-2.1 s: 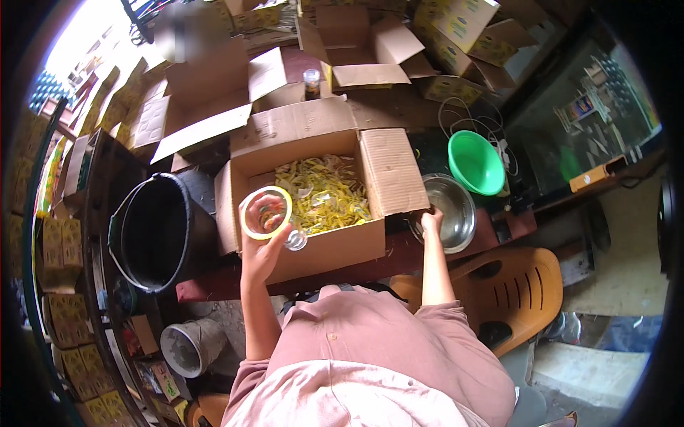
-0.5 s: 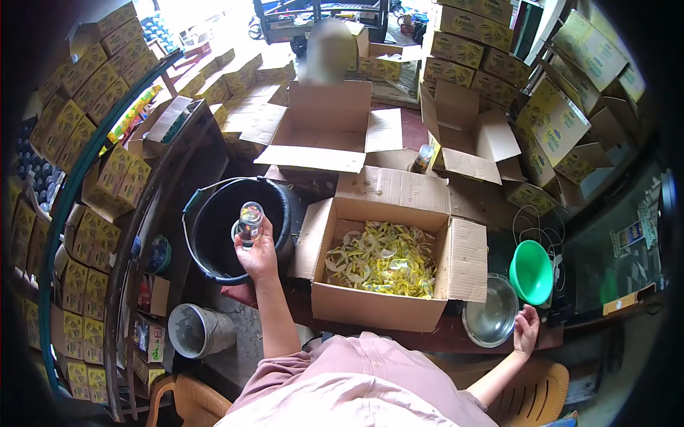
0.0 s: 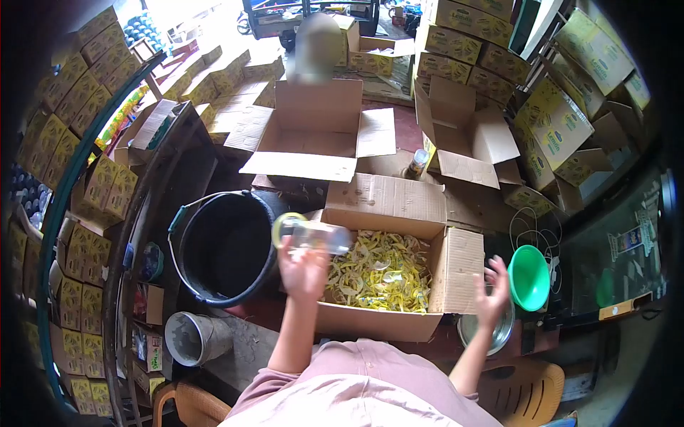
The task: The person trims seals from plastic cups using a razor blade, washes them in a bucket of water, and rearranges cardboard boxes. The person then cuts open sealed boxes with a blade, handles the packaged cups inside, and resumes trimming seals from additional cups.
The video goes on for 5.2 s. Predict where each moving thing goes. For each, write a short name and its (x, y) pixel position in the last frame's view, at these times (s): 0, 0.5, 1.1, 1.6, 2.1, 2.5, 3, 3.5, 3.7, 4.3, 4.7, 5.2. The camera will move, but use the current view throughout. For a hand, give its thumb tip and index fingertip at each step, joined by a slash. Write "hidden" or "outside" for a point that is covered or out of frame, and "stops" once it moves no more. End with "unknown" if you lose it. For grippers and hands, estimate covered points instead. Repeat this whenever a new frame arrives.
clear plastic cup with yellow rim: (311, 236) (422, 178) (419, 159) stops
left hand: (286, 240)/(304, 226) (347, 221)/(359, 223) (321, 220)/(326, 219) (292, 268)/(298, 259) (236, 326)/(248, 322) (209, 344)/(205, 340) (129, 338)/(131, 335) (35, 276)/(43, 279) (40, 234)/(47, 239) (95, 151)/(108, 153) (210, 110)/(212, 110) (276, 112)/(277, 110)
right hand: (473, 280)/(497, 260) (427, 191)/(441, 177) (411, 164)/(422, 152) (410, 165)/(428, 144) (316, 222)/(319, 218) (267, 328)/(262, 323) (148, 326)/(135, 308) (164, 293)/(161, 278) (164, 274)/(165, 260) (178, 192)/(184, 176) (247, 159)/(239, 173) (268, 153)/(259, 164)

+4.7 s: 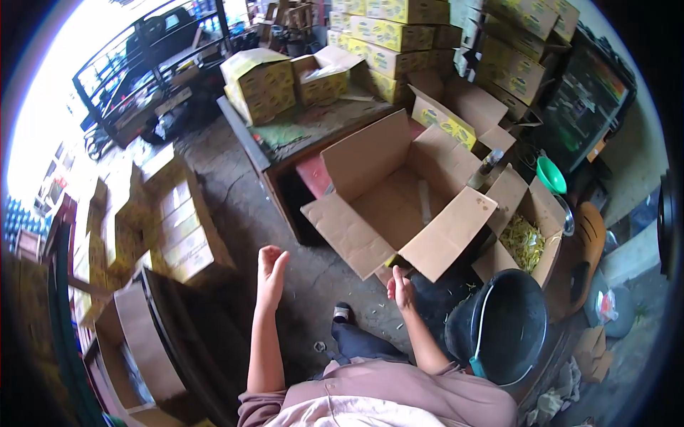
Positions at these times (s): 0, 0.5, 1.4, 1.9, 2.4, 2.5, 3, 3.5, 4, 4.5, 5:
empty cardboard box with loose flaps: (395, 201) (397, 192) (317, 104) (253, 22) (234, 48) (227, 48) (208, 56) hidden hidden hidden hidden
left hand: (286, 254)/(282, 252) (338, 194)/(323, 192) (266, 126)/(262, 117) (176, 60)/(174, 65) (176, 211)/(183, 217) (174, 217)/(182, 224) (163, 222)/(166, 233) (142, 241)/(139, 250) (142, 263)/(137, 268) (152, 243)/(150, 248) (92, 298)/(97, 303)
right hand: (398, 266)/(389, 288) (395, 242)/(391, 261) (346, 179)/(360, 181) (271, 39)/(273, 49) (255, 48)/(257, 64) (249, 59)/(250, 74) (176, 112)/(178, 107) (123, 200)/(125, 201) (95, 258)/(105, 265) (92, 278)/(102, 287) (89, 275)/(102, 279)

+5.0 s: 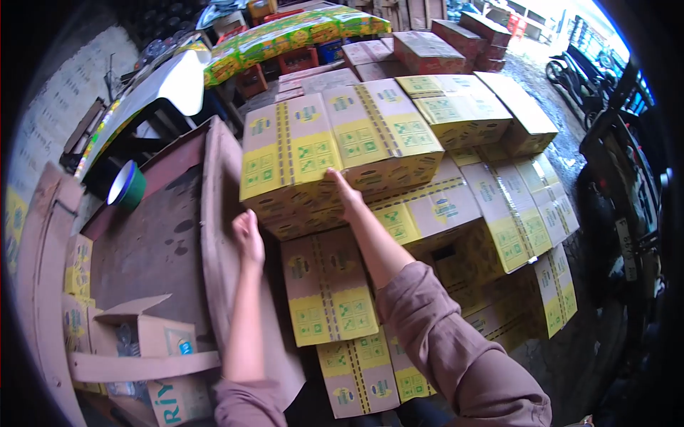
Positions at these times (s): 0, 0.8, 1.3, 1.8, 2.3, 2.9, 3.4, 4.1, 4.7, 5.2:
sealed yellow lemon drink carton: (289, 155) (290, 164) (289, 168) (296, 219) (337, 288) (386, 368) outside outside outside hidden
left hand: (250, 213)/(250, 218) (260, 201)/(249, 212) (241, 203)/(264, 207) (243, 282)/(272, 278) unknown
right hand: (328, 172)/(340, 190) (330, 178)/(351, 201) (332, 176)/(353, 194) (362, 252)/(378, 258) (423, 325)/(428, 303) (478, 379)/(481, 356) outside outside outside outside

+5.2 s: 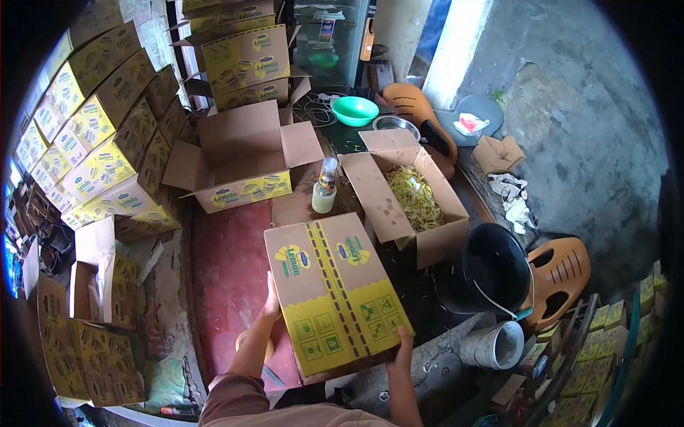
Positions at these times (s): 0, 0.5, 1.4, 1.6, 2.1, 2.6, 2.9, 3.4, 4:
sealed yellow lemon drink carton: (337, 294) (330, 294) (345, 269) stops
left hand: (268, 273)/(294, 270) (279, 286)/(277, 283) unknown
right hand: (401, 328)/(398, 324) (383, 334)/(384, 329) (192, 360)/(185, 350) unknown

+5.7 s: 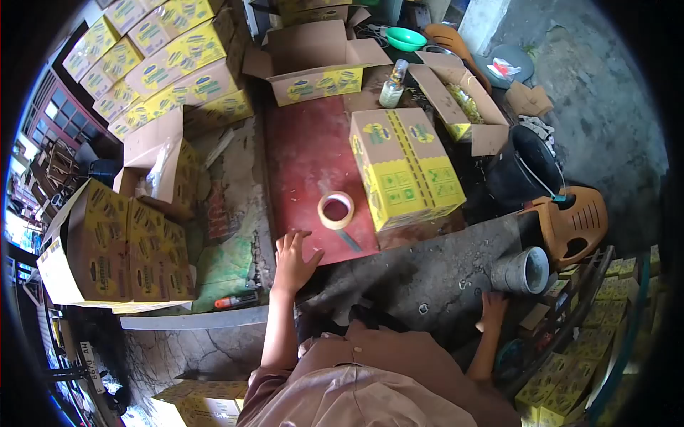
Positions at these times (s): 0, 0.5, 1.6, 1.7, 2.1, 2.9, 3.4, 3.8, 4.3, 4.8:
flat metal blade: (349, 240) (349, 240) (337, 248) (342, 236) (435, 161) (399, 115) (399, 99) (388, 105) (387, 105) (385, 95)
left hand: (318, 254)/(307, 231) (332, 240)/(323, 228) (299, 237)/(288, 229) (297, 230)/(285, 223) (407, 209)/(399, 183) (422, 211)/(416, 188) (386, 122)/(377, 109) (378, 115)/(373, 107) stops
right hand: (482, 304)/(498, 279) (383, 255)/(384, 251) (345, 262)/(344, 259) (351, 254)/(346, 248) (432, 179)/(429, 173) (402, 122)/(397, 110) (408, 101)/(399, 97) (397, 108)/(388, 106) (397, 109)/(388, 106) (395, 101)/(387, 96)

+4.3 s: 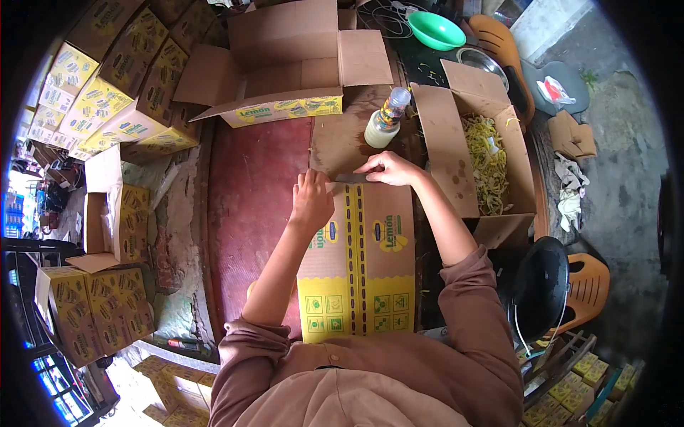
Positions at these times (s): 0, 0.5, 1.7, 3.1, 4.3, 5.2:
flat metal blade: (351, 177) (351, 161) (351, 200) (353, 269) (357, 275) (359, 345)
left hand: (328, 195)/(325, 179) (327, 195)/(325, 180) (345, 189)/(338, 180) (347, 182)/(342, 170) (360, 199)/(336, 174) (360, 196)/(336, 174)
right hand: (369, 180)/(356, 173) (368, 168)/(358, 157) (358, 218)/(355, 199) (357, 283)/(359, 264) (363, 289)/(362, 271) (362, 354)/(364, 338)

